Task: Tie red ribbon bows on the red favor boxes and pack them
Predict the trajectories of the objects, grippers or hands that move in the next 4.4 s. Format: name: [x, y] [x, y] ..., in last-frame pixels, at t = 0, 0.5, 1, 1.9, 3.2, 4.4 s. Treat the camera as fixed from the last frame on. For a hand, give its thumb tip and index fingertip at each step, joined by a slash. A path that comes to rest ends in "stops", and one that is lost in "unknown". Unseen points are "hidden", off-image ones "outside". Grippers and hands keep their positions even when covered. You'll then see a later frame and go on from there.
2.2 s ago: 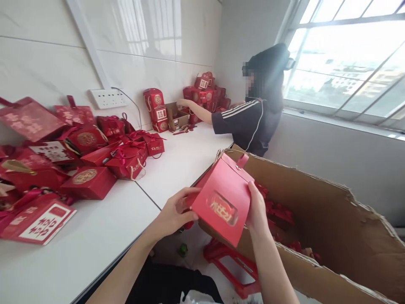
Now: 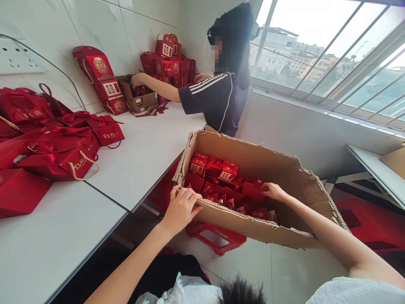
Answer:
left hand: [198, 204]/[201, 199] [203, 210]/[202, 202] [180, 217]/[183, 199] outside outside outside

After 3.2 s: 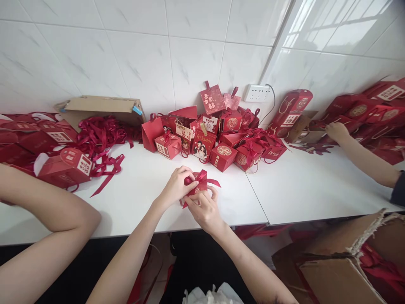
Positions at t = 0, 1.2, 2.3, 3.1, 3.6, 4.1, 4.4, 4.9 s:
red satin ribbon: [200, 180] [201, 182] [197, 184] [197, 187] [197, 188] [192, 190] [200, 187] [201, 187]
left hand: [197, 181]/[194, 184] [198, 182]/[198, 183] [190, 180]/[188, 180] [187, 181]/[186, 183] [186, 183]/[184, 186] [183, 177]/[185, 175] [198, 183]/[199, 186] [199, 186]/[199, 188]
right hand: [191, 199]/[181, 198] [220, 174]/[210, 193] [202, 177]/[203, 178] [208, 179]/[210, 181] [210, 181]/[214, 182] [194, 204]/[197, 191] [190, 202]/[187, 202] [191, 204]/[186, 207]

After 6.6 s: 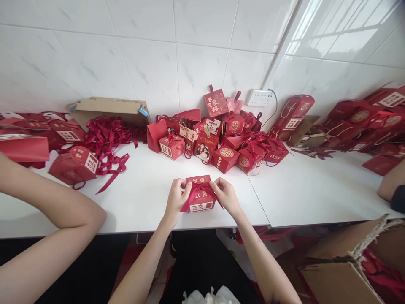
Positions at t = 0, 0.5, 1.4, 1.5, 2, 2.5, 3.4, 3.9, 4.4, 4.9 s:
left hand: [190, 182]/[187, 189] [191, 183]/[186, 193] [201, 185]/[202, 188] [201, 185]/[202, 188] [201, 186]/[202, 188] [201, 186]/[202, 189] [192, 182]/[188, 188] [191, 181]/[189, 186] [191, 182]/[197, 182] [202, 185]/[200, 187]
right hand: [210, 181]/[215, 190] [213, 183]/[217, 183] [197, 206]/[191, 207] [196, 206]/[190, 207] [195, 212]/[190, 212] [216, 191]/[222, 204] [213, 185]/[216, 190] [212, 184]/[217, 177] [203, 199]/[196, 201] [199, 196]/[195, 199]

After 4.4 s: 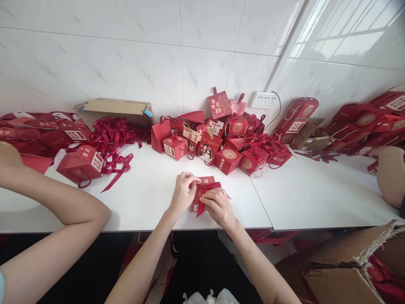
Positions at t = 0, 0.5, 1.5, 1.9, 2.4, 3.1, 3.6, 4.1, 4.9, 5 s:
left hand: [194, 182]/[200, 182] [205, 185]/[203, 188] [205, 186]/[205, 188] [206, 185]/[205, 187] [199, 185]/[195, 187] [199, 186]/[195, 187] [186, 171]/[188, 174] [205, 150]/[201, 147] [202, 193]/[189, 195] [201, 194]/[190, 200]
right hand: [206, 200]/[199, 201] [202, 196]/[198, 199] [218, 189]/[221, 201] [225, 189]/[228, 196] [209, 186]/[213, 191] [211, 187]/[216, 182] [229, 185]/[233, 193] [223, 144]/[218, 152] [215, 193]/[224, 195] [213, 195]/[223, 199]

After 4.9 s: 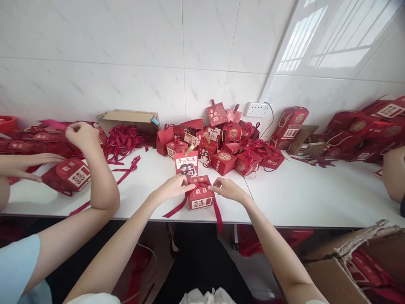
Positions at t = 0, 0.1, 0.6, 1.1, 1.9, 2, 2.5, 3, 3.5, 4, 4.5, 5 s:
red favor box with gold characters and white label: [200, 193] [201, 193] [202, 199] [202, 199] [201, 205] stops
red satin ribbon: [199, 186] [200, 186] [204, 191] [202, 193] [201, 200] [201, 200] [201, 201] [203, 194] stops
left hand: [196, 185]/[186, 187] [196, 187]/[187, 192] [195, 185]/[190, 189] [190, 187]/[184, 192] [190, 195]/[181, 202] [190, 195]/[182, 202] [189, 196]/[181, 204] [193, 192]/[185, 200] [193, 193]/[196, 194] [198, 189]/[200, 196] [202, 186]/[202, 187] [200, 195]/[201, 197]
right hand: [208, 186]/[216, 189] [206, 189]/[216, 193] [214, 195]/[221, 209] [215, 200]/[225, 212] [214, 198]/[219, 207] [214, 198]/[219, 206] [215, 200]/[220, 207] [216, 190]/[217, 197] [205, 189]/[200, 190] [204, 191]/[200, 191] [202, 192]/[209, 193] [204, 192]/[209, 196]

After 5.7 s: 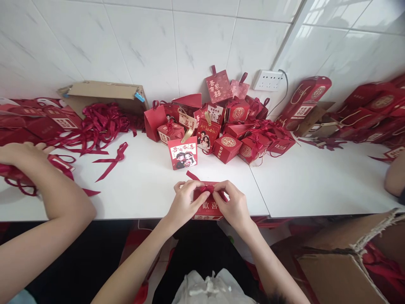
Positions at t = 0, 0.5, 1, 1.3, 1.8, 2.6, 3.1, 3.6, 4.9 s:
red satin ribbon: [208, 189] [208, 189] [209, 191] [209, 192] [209, 195] [210, 195] [210, 196] [210, 197] [218, 201]
left hand: [207, 191]/[206, 189] [207, 186]/[208, 189] [206, 187]/[208, 189] [205, 189]/[206, 192] [197, 191]/[197, 196] [199, 193]/[192, 205] [200, 193]/[191, 204] [198, 194]/[189, 203] [213, 196]/[210, 197]
right hand: [216, 190]/[215, 192] [216, 189]/[214, 192] [216, 197]/[212, 197] [218, 196]/[214, 200] [229, 199]/[224, 201] [223, 191]/[234, 209] [221, 203]/[229, 208] [227, 203]/[236, 206] [198, 181]/[197, 185]

